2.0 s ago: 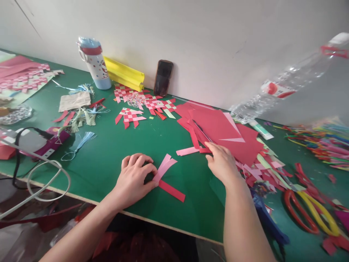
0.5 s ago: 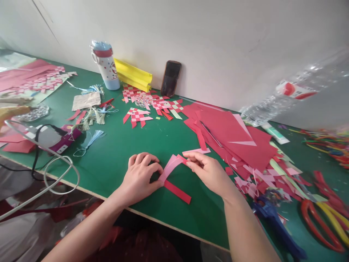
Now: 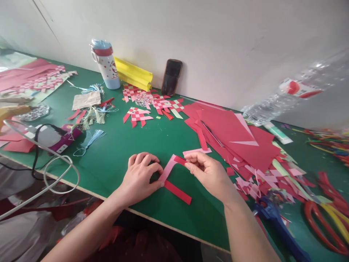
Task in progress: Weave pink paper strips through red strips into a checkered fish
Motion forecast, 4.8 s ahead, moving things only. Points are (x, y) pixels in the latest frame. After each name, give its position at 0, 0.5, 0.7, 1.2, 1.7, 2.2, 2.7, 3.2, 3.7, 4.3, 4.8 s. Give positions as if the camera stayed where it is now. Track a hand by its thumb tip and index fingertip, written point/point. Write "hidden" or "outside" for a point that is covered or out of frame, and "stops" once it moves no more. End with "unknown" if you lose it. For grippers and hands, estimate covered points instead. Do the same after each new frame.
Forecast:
folded pink paper strip: (168, 169) (170, 168) (169, 168) (168, 169) (169, 168) (168, 169) (168, 168) (174, 180) (169, 188) (168, 168) (169, 170)
folded red paper strip: (182, 161) (183, 155) (181, 156) (182, 156) (182, 157) (181, 160) (195, 146) (188, 149) (188, 149) (188, 149) (189, 152)
left hand: (161, 180)/(160, 175) (160, 180)/(161, 175) (161, 180)/(161, 175) (161, 180)/(161, 175) (160, 180)/(160, 175) (160, 180)/(161, 174) (159, 179)/(161, 163) (162, 177)/(162, 162) (159, 177)/(162, 163) (162, 177)/(165, 167) (162, 179)/(161, 176)
right hand: (186, 162)/(184, 158) (185, 158)/(184, 156) (184, 158)/(183, 157) (183, 156)/(183, 155) (185, 157)/(183, 156) (185, 158)/(182, 158) (172, 162)/(176, 152) (173, 178)/(177, 184) (171, 186)/(174, 193) (180, 164)/(177, 165) (191, 154)/(192, 154)

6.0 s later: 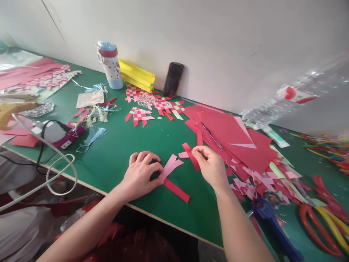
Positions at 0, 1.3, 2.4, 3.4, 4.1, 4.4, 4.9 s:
folded red paper strip: (191, 156) (185, 163) (185, 161) (177, 173) (175, 177) (172, 173) (173, 178)
left hand: (161, 178)/(161, 174) (161, 178)/(161, 174) (161, 178)/(161, 174) (161, 178)/(161, 167) (162, 176)/(166, 165) (162, 176)/(165, 165) (162, 175)/(163, 166)
right hand: (193, 151)/(192, 154) (188, 161)/(189, 167) (184, 156)/(185, 161) (177, 167)/(176, 172) (172, 170)/(171, 168) stops

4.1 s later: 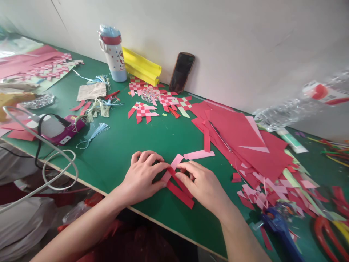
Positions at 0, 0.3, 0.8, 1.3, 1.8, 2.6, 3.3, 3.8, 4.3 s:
folded red paper strip: (179, 181) (176, 176) (177, 182) (173, 179) (171, 179) (170, 180) (172, 183) (173, 183) (177, 186)
left hand: (165, 178)/(170, 166) (165, 178)/(169, 166) (166, 177)/(167, 168) (166, 178)/(166, 170) (165, 179)/(165, 171) (161, 178)/(165, 173) (164, 178)/(165, 169) (164, 179)/(165, 166) (164, 179)/(165, 165)
right hand: (177, 173)/(175, 171) (179, 175)/(173, 171) (179, 173)/(173, 171) (176, 176)/(169, 172) (172, 180)/(167, 176) (172, 178)/(168, 175) (172, 175)/(170, 176) (175, 175)/(164, 172) (178, 172)/(175, 172)

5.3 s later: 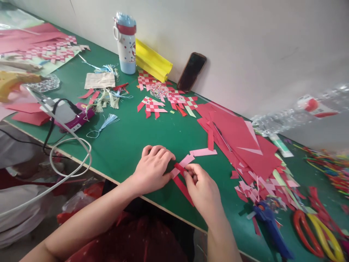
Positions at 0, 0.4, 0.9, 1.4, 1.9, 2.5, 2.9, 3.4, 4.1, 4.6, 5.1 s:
folded red paper strip: (182, 170) (181, 172) (180, 172) (181, 175) (182, 177) (182, 177) (183, 178) (186, 183) (190, 182) (200, 186) (200, 186)
left hand: (175, 170)/(173, 161) (176, 169)/(175, 164) (176, 170)/(176, 163) (174, 171)/(176, 166) (173, 171)/(175, 170) (173, 172)/(175, 167) (173, 172)/(175, 167) (173, 171)/(176, 171) (172, 170)/(175, 170) (170, 203)/(178, 179) (169, 205)/(176, 180)
right hand: (186, 172)/(184, 170) (185, 174)/(181, 172) (184, 172)/(180, 168) (186, 176)/(184, 174) (186, 183)/(182, 176) (189, 186)/(183, 180) (187, 183)/(183, 174) (194, 182)/(188, 176) (185, 199)/(180, 187) stops

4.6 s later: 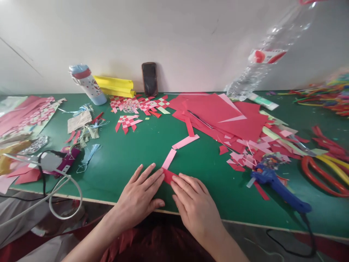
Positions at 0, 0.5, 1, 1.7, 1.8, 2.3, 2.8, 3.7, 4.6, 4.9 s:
folded red paper strip: (189, 127) (189, 127) (189, 127) (189, 127) (189, 127) (192, 125) (189, 130) (191, 132) (190, 154) (184, 156)
right hand: (176, 192)/(169, 182) (177, 194)/(170, 184) (192, 188)/(183, 184) (193, 141)/(186, 139) (193, 141)/(187, 139) (191, 138)/(189, 131) (194, 137)/(190, 133) (198, 130)/(195, 131) (191, 142)/(189, 134) (189, 148)/(187, 138)

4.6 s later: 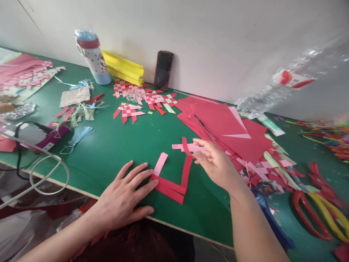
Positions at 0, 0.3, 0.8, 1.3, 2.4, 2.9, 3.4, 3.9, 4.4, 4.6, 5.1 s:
folded pink paper strip: (160, 164) (160, 164) (160, 164) (160, 164) (155, 176) (156, 179) (160, 177) (168, 172) stops
folded red paper strip: (188, 162) (180, 162) (187, 158) (197, 162) (190, 152) (190, 152) (190, 152) (188, 151) (188, 156) (185, 163) (186, 163)
right hand: (193, 151)/(192, 141) (188, 156)/(188, 144) (186, 153)/(180, 151) (190, 149)/(185, 143) (160, 174)/(159, 179) (167, 180)/(157, 182) (173, 177)/(163, 180) (189, 158)/(186, 151) (185, 156)/(184, 155) (181, 159)/(179, 158) (180, 158)/(179, 159)

